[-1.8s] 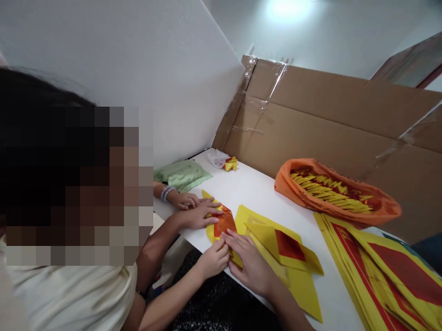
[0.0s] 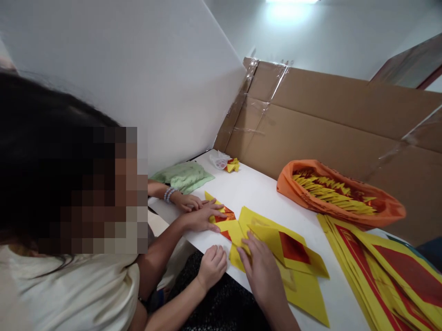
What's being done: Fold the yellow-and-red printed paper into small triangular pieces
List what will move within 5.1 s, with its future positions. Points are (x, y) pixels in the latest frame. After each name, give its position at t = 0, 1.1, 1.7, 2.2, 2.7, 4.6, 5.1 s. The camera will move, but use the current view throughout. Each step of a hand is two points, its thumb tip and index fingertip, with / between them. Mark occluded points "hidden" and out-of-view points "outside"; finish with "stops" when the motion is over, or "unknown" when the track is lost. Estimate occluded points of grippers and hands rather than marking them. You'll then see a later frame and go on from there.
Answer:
folded yellow-and-red paper: (227, 222) (226, 217) (215, 223) (222, 225) (222, 225) (214, 226) (212, 231)
right hand: (238, 249)/(237, 239) (229, 226)/(237, 205) (221, 238)/(217, 228) (231, 227)/(232, 216) (232, 225)/(231, 213) (238, 233)/(236, 229) (234, 244)/(232, 233)

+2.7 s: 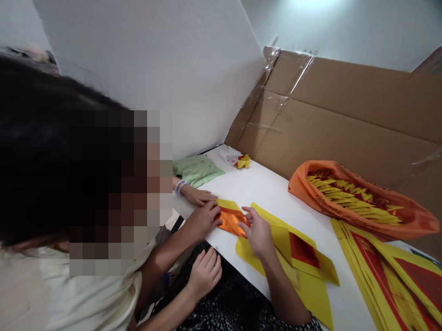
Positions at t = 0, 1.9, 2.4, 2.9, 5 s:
folded yellow-and-red paper: (231, 220) (224, 220) (222, 224) (219, 221) (215, 228)
right hand: (242, 221)/(241, 209) (247, 228)/(245, 224) (243, 239)/(242, 228) (234, 256)/(228, 235) (222, 253)/(210, 236)

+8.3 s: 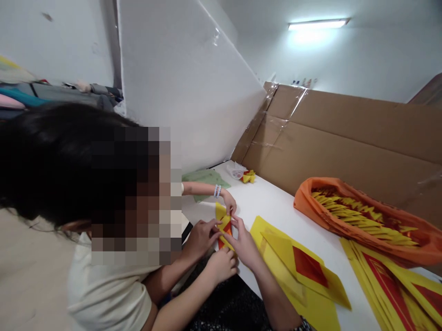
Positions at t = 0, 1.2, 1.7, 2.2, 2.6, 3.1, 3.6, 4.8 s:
folded yellow-and-red paper: (225, 228) (225, 233) (228, 233) (240, 229) (239, 219) (231, 212) (229, 219) (234, 227)
left hand: (234, 244)/(235, 242) (215, 244)/(224, 243) (216, 244)/(225, 244) (251, 256)/(252, 249) (256, 287)/(252, 272) (250, 270)/(241, 259) unknown
right hand: (228, 232)/(230, 217) (233, 226)/(232, 219) (224, 238)/(232, 224) (244, 218)/(242, 208) (251, 221)/(243, 204) (233, 204)/(230, 207) (230, 208)/(231, 211) (237, 210)/(232, 208)

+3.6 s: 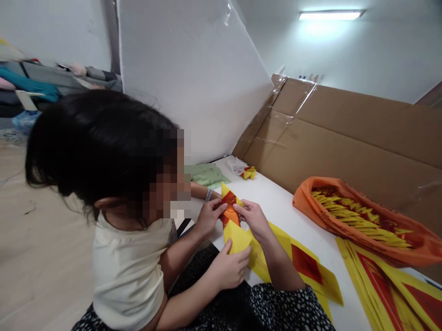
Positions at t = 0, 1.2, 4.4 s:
folded yellow-and-red paper: (231, 216) (235, 225) (232, 210)
right hand: (233, 205)/(233, 208) (239, 208)/(234, 205) (245, 225)/(235, 220)

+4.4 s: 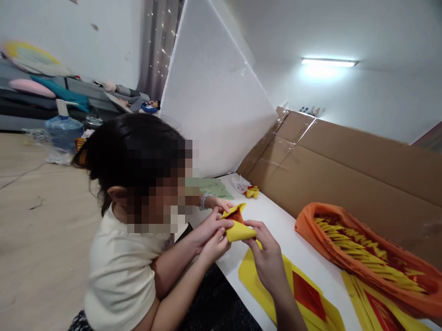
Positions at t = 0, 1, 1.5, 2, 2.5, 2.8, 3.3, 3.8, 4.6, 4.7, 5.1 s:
folded yellow-and-red paper: (237, 222) (217, 221) (208, 212) (197, 202) (197, 202) (197, 202) hidden hidden hidden hidden hidden
folded yellow-and-red paper: (307, 296) (307, 296) (307, 296) (310, 280) (311, 292) (311, 293) (306, 277) (302, 279) (291, 270) (296, 266) (286, 262)
left hand: (232, 221)/(230, 211) (221, 226)/(221, 223) unknown
right hand: (249, 235)/(241, 230) (224, 241)/(227, 228) (311, 283)/(307, 278) (298, 286)/(291, 270) (292, 291)/(286, 282) (292, 291)/(287, 281) (324, 293)/(319, 280) (308, 289)/(314, 281) (319, 287)/(308, 277) (320, 277)/(309, 268) (295, 276)/(294, 257)

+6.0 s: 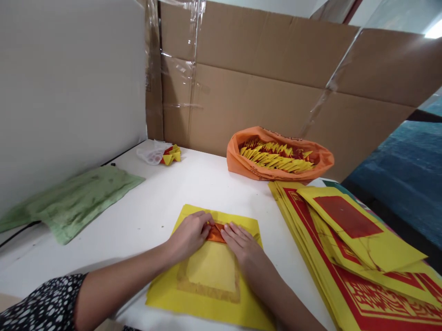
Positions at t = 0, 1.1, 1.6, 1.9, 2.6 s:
left hand: (207, 226)/(213, 228) (208, 231)/(214, 220) (205, 235)/(209, 221) (220, 222)/(219, 223) (212, 221)/(215, 224)
right hand: (234, 246)/(219, 231) (216, 262)/(216, 229) (212, 270)/(211, 234) (211, 276)/(207, 239) (237, 256)/(226, 242)

